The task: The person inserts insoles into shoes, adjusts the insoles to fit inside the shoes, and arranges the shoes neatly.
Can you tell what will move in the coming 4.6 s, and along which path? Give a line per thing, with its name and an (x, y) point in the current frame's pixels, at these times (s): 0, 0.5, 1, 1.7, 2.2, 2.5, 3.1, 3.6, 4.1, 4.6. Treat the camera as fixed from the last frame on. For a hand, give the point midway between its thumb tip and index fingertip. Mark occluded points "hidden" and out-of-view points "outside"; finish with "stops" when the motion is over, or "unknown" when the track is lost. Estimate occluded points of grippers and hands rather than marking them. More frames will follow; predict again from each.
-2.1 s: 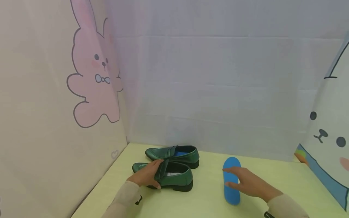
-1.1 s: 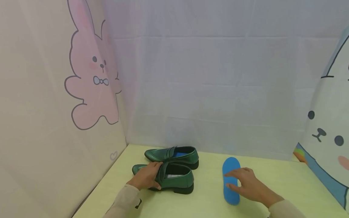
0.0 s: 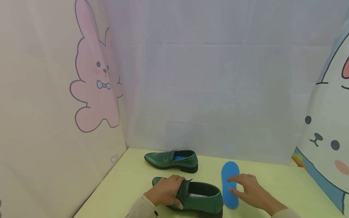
green leather loafer: (188, 196) (194, 199) stops
left hand: (184, 193) (190, 198) (191, 197) (195, 192) (197, 194) (195, 187) (193, 188) (190, 191) stops
right hand: (227, 186) (226, 188) (221, 191) (221, 198) (218, 200) (218, 198) (219, 196) (219, 195) (219, 194) (228, 174)

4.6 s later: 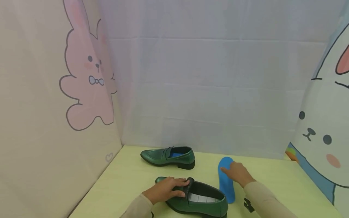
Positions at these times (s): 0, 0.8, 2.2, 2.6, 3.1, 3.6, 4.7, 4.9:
blue insole: (226, 180) (224, 173) (228, 165) (227, 167) (230, 174) (224, 182) (210, 189) (207, 190)
right hand: (225, 170) (223, 176) (225, 169) (221, 169) (224, 180) (221, 189) (206, 192) (202, 193)

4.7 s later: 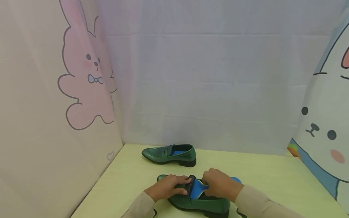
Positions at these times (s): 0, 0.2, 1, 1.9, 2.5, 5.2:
blue insole: (212, 187) (209, 187) (204, 189) (219, 185) (217, 186) hidden
right hand: (208, 190) (204, 191) (197, 193) (194, 194) (192, 191) unknown

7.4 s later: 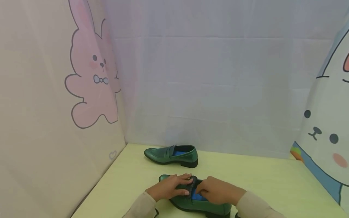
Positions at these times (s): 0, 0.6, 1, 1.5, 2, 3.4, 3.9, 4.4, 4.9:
green leather loafer: (195, 196) (194, 196) (194, 196) (194, 196) (194, 196) (194, 196) (194, 197) (190, 194) (175, 179)
blue insole: (198, 196) (203, 197) (203, 197) (203, 197) (203, 197) (203, 197) (203, 197) (196, 194) (181, 176)
left hand: (191, 187) (192, 186) (199, 187) (203, 190) (191, 190) (190, 191) (172, 185) (160, 170) (156, 165)
right hand: (197, 195) (211, 191) (213, 196) (213, 196) (213, 195) (203, 191) (195, 192) (191, 190) (176, 175)

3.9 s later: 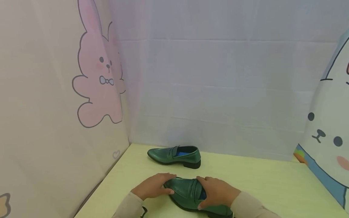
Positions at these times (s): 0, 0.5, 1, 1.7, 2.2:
green leather loafer: (196, 197) (193, 194) (179, 179) (174, 174) (175, 174)
blue insole: (203, 196) (199, 193) (185, 176) hidden hidden
left hand: (175, 185) (164, 170) (159, 164) stops
right hand: (197, 192) (194, 190) (179, 175) (172, 170) (172, 169)

